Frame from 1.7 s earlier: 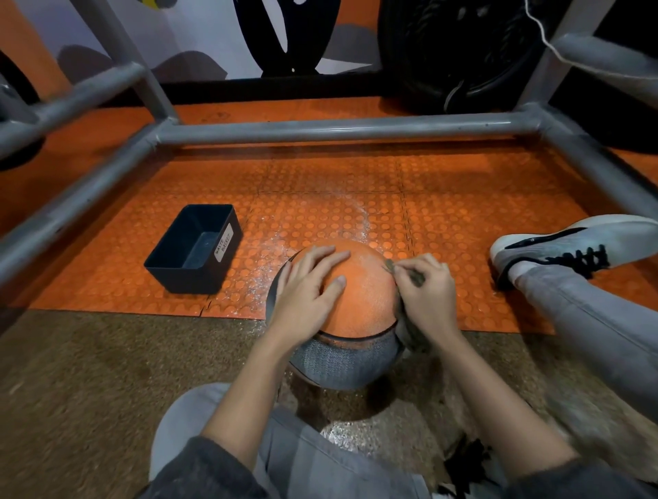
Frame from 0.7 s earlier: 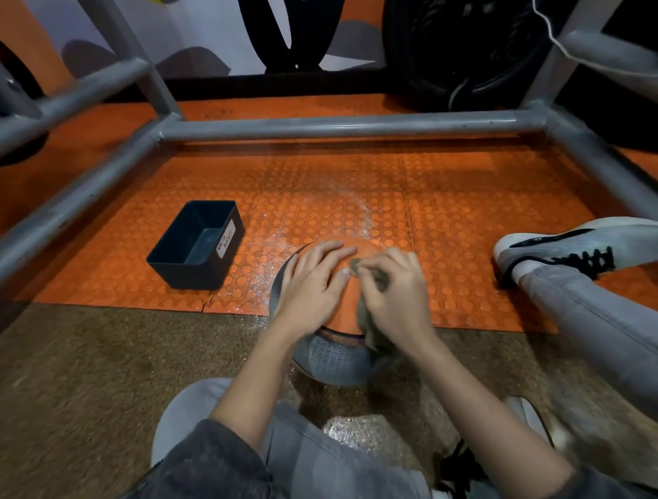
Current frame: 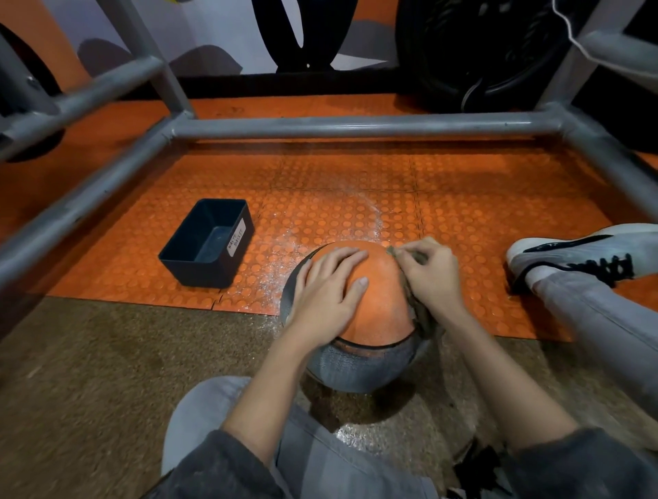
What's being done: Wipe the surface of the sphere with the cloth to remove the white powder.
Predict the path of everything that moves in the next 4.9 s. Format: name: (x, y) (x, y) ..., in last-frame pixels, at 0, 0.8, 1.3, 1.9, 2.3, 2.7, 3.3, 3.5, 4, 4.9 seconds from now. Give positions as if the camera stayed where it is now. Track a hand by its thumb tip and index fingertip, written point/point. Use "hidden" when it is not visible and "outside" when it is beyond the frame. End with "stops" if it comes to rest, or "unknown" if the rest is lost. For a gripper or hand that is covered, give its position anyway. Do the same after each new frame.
orange and grey medicine ball: (355, 316) (353, 314) (352, 312) (353, 311) (352, 311) (350, 312) (352, 310) (352, 309) (350, 305) (347, 301)
grey-green cloth: (413, 286) (426, 299) (414, 293) (373, 298) (388, 288) (392, 280) (379, 294) (417, 281) (418, 287) (414, 288)
left hand: (365, 272)/(368, 246) (381, 330)/(367, 246) (383, 328)/(367, 240) (380, 317)/(367, 238) (387, 327)/(362, 236) (383, 329)/(358, 239) (390, 316)/(361, 234) (389, 315)/(357, 233) (385, 301)/(350, 228) (389, 312)/(356, 230)
right hand: (397, 248)/(391, 249) (414, 258)/(408, 259) (402, 252)/(395, 254) (357, 274)/(352, 276) (374, 247)/(367, 252) (365, 236)/(361, 241) (363, 251)/(359, 256) (393, 236)/(387, 240) (401, 242)/(393, 249) (401, 243)/(394, 244)

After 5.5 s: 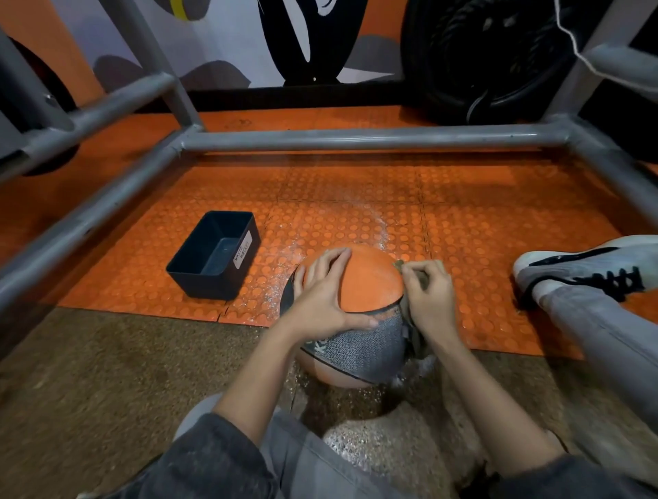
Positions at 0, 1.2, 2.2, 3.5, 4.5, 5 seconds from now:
grey-green cloth: (410, 309) (391, 326) (415, 305) (414, 309) (402, 307) (379, 339)
left hand: (385, 325)/(355, 243) (382, 325)/(357, 244) (380, 317)/(345, 242) (395, 342)/(374, 252) (384, 345)/(375, 258) (368, 305)/(353, 252)
right hand: (405, 270)/(401, 272) (389, 288)/(385, 297) (406, 266)/(403, 270) (406, 270)/(403, 276) (393, 262)/(391, 269) (368, 311)/(369, 314)

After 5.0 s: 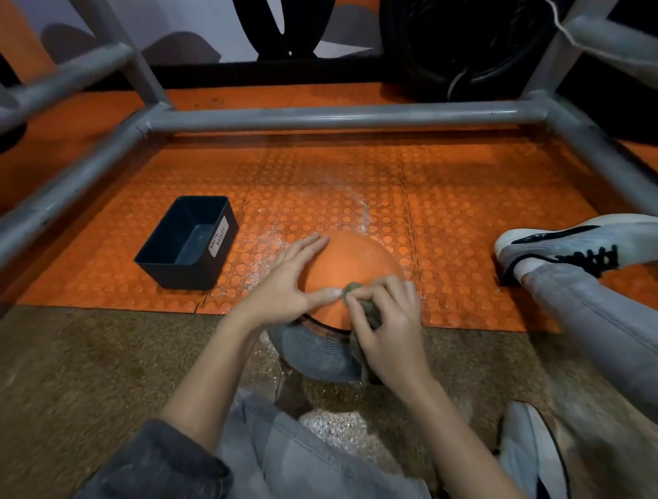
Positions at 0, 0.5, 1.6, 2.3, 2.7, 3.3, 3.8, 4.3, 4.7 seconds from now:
grey-green cloth: (361, 324) (370, 314) (372, 323) (404, 288) (375, 312) (387, 286) (367, 291) (405, 274) (405, 279)
left hand: (349, 290)/(333, 235) (360, 318)/(351, 240) (357, 321)/(344, 239) (365, 327)/(346, 239) (360, 331)/(345, 238) (370, 322)/(348, 227) (369, 317)/(341, 225) (368, 328)/(345, 233) (357, 336)/(338, 236)
right hand: (350, 296)/(350, 300) (365, 276)/(361, 283) (367, 285)/(365, 292) (380, 237)/(379, 243) (359, 273)/(360, 280) (371, 248)/(371, 253) (351, 256)/(351, 263) (380, 227)/(378, 234) (381, 232)/(378, 237)

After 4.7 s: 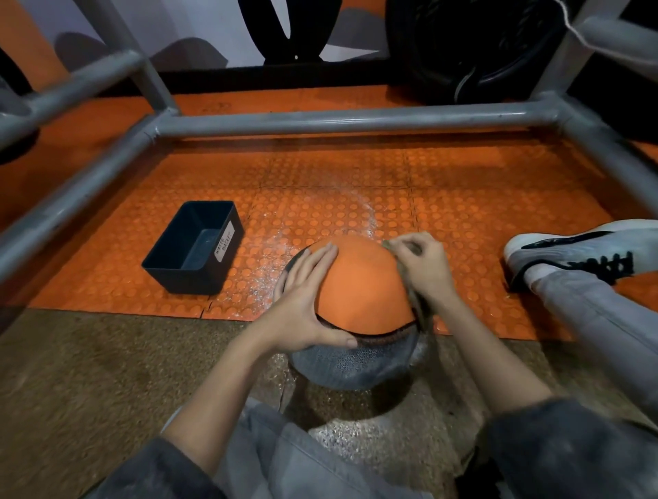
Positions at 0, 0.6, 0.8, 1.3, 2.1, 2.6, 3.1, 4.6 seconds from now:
orange and grey medicine ball: (350, 312) (354, 307) (358, 302) (370, 293) (367, 286) (360, 289) (363, 303) (355, 299)
grey-green cloth: (411, 286) (417, 281) (389, 275) (425, 265) (397, 229) (400, 257) (396, 237) (367, 274)
left hand: (363, 346)/(344, 243) (361, 343)/(350, 243) (388, 319)/(357, 231) (389, 313)/(370, 227) (388, 292)/(335, 235) (349, 218)/(351, 220) (347, 240)/(343, 241) (347, 221)/(347, 222)
right hand: (387, 239)/(384, 243) (393, 231)/(391, 238) (373, 236)/(372, 242) (409, 220)/(404, 227) (386, 216)/(384, 204) (387, 238)/(374, 226) (375, 215)/(366, 216) (366, 242)/(370, 248)

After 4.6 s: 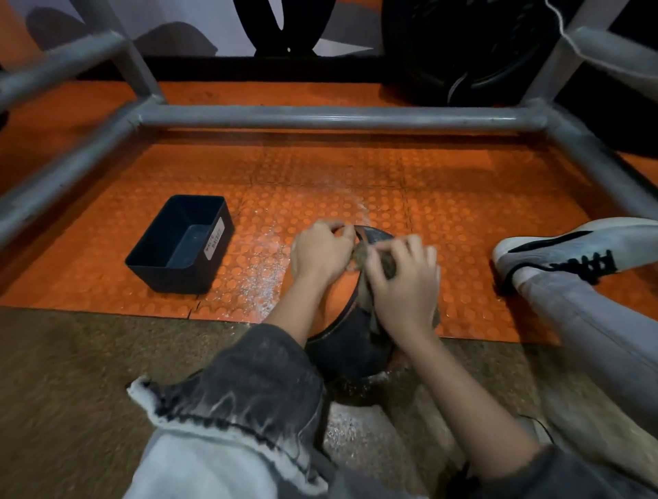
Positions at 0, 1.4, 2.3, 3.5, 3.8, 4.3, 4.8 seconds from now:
orange and grey medicine ball: (354, 301) (347, 306) (343, 303) (324, 296) (329, 303) (328, 303) (323, 297)
grey-green cloth: (369, 278) (357, 301) (361, 239) (297, 241) (295, 237) (310, 244) (306, 243)
left hand: (348, 222)/(346, 223) (333, 225)/(329, 225) (315, 224)/(310, 228) (298, 263)/(292, 231) (299, 223)/(292, 214) (304, 231)/(307, 219) (298, 225)/(293, 212)
right hand: (369, 245)/(372, 251) (357, 282)/(360, 285) (357, 204)/(355, 213) (318, 220)/(311, 221) (317, 229)/(305, 222) (327, 224)/(314, 227) (328, 218)/(318, 217)

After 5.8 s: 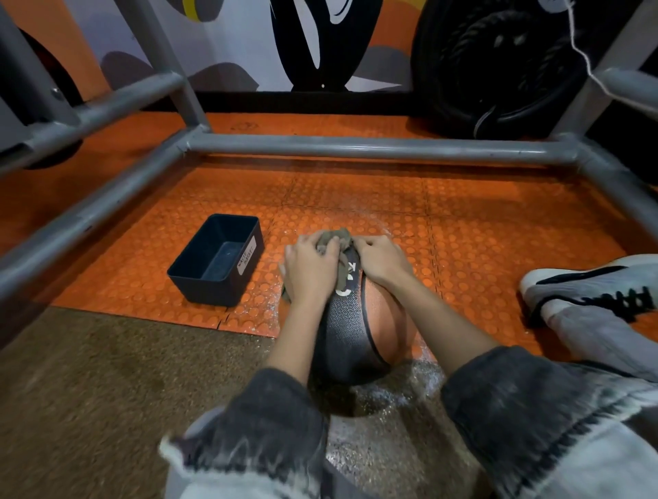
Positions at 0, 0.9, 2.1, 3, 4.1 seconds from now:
orange and grey medicine ball: (347, 311) (347, 311) (345, 328) (349, 327) (345, 320)
grey-green cloth: (337, 251) (341, 256) (310, 262) (319, 276) (349, 294)
left hand: (331, 234)/(326, 225) (340, 240)/(335, 230) (316, 246)/(318, 251) (323, 256)/(323, 246) (355, 304)/(360, 283)
right hand: (359, 236)/(347, 244) (355, 235)/(345, 242) (357, 255)/(346, 248) (345, 272)/(350, 246) (344, 322)/(352, 245)

